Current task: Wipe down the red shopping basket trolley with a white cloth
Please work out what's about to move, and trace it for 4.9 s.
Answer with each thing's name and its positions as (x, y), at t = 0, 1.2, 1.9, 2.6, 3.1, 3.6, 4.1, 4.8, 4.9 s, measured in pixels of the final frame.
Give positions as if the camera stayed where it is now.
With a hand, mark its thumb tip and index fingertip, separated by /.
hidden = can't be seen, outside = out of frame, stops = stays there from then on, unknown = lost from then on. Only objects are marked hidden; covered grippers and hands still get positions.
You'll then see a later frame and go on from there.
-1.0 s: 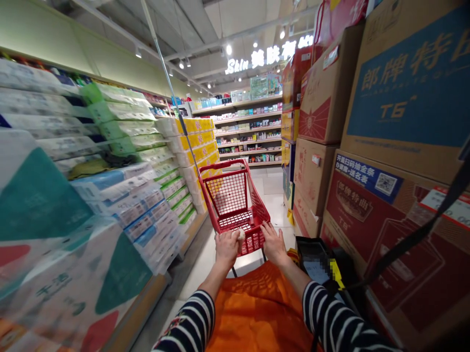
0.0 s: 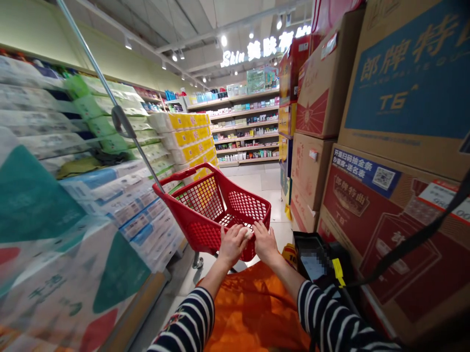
red shopping trolley: (220, 212) (213, 221) (216, 219) (218, 218) (215, 219) (213, 221) (214, 218) stops
white cloth: (248, 233) (234, 221) (223, 217) (211, 217) (193, 214) (224, 219) (238, 220) (243, 221) (232, 220)
left hand: (247, 238)/(248, 230) (233, 228)/(235, 219) (222, 227)/(226, 217) (210, 226)/(213, 217) (191, 223)/(194, 214) (222, 225)/(224, 216) (235, 228)/(239, 218) (238, 228)/(245, 218) (227, 228)/(234, 218)
right hand: (257, 238)/(251, 225) (248, 243)/(246, 225) (246, 238)/(244, 221) (235, 238)/(232, 222) unknown

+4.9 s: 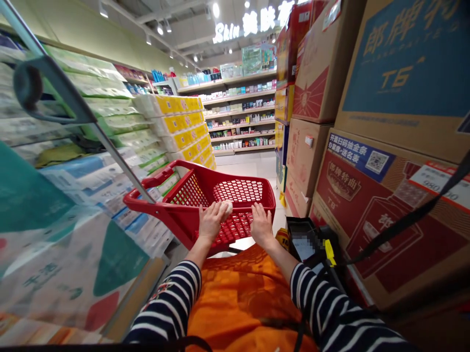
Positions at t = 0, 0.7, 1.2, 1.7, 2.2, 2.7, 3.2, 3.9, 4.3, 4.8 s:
red shopping trolley: (210, 205) (212, 199) (211, 201) (211, 202) (210, 201) (210, 199) (211, 200) (211, 199) stops
white cloth: (227, 207) (221, 202) (248, 201) (191, 197) (179, 196) (225, 200) (250, 199) (243, 201) (255, 198) (233, 200)
left hand: (222, 215)/(229, 205) (219, 209)/(223, 201) (247, 209)/(250, 202) (192, 204)/(195, 197) (179, 203)/(179, 195) (223, 207)/(226, 199) (250, 208)/(255, 200) (238, 207)/(244, 199) (253, 207)/(259, 200) (229, 204)/(234, 198)
right hand: (255, 222)/(252, 206) (252, 217)/(250, 202) (257, 215)/(253, 200) (235, 218)/(229, 202) (226, 216)/(220, 199) (243, 212)/(239, 197) (255, 209)/(252, 196) (253, 213)/(249, 199) (261, 212)/(257, 197) (257, 212)/(253, 197)

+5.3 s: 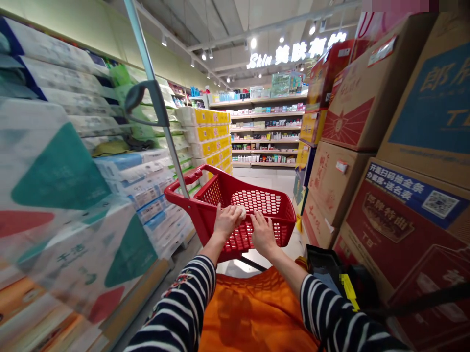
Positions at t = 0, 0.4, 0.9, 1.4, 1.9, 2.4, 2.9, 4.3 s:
red shopping trolley: (235, 212) (234, 214) (232, 215) (232, 215) (235, 215) (227, 219) (231, 217) (239, 215)
white cloth: (241, 213) (203, 202) (205, 203) (208, 203) (207, 202) (164, 138) (172, 172) (194, 215)
left hand: (240, 216)/(243, 211) (203, 208)/(205, 202) (205, 210)/(209, 204) (209, 209)/(212, 202) (210, 206)/(210, 197) (178, 200)/(166, 186) (184, 218)/(178, 203) (199, 226)/(206, 226)
right hand: (256, 230)/(251, 215) (242, 230)/(237, 214) (234, 229)/(227, 213) (232, 228)/(225, 213) (210, 213)/(209, 194) (168, 148)/(158, 142) (180, 183)/(169, 179) (203, 218)/(194, 208)

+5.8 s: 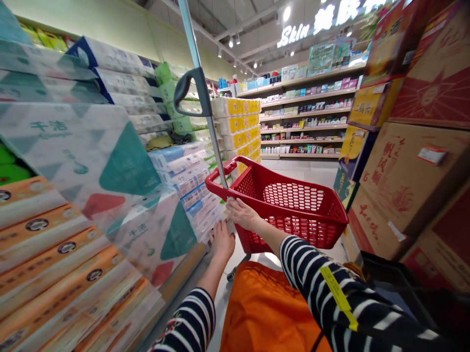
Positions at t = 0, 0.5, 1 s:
white cloth: (231, 206) (243, 203) (257, 208)
left hand: (230, 233)/(226, 219) (237, 234)/(231, 218) (248, 236)/(247, 219)
right hand: (231, 217)/(227, 214) (246, 213)/(238, 211) (260, 221)/(251, 217)

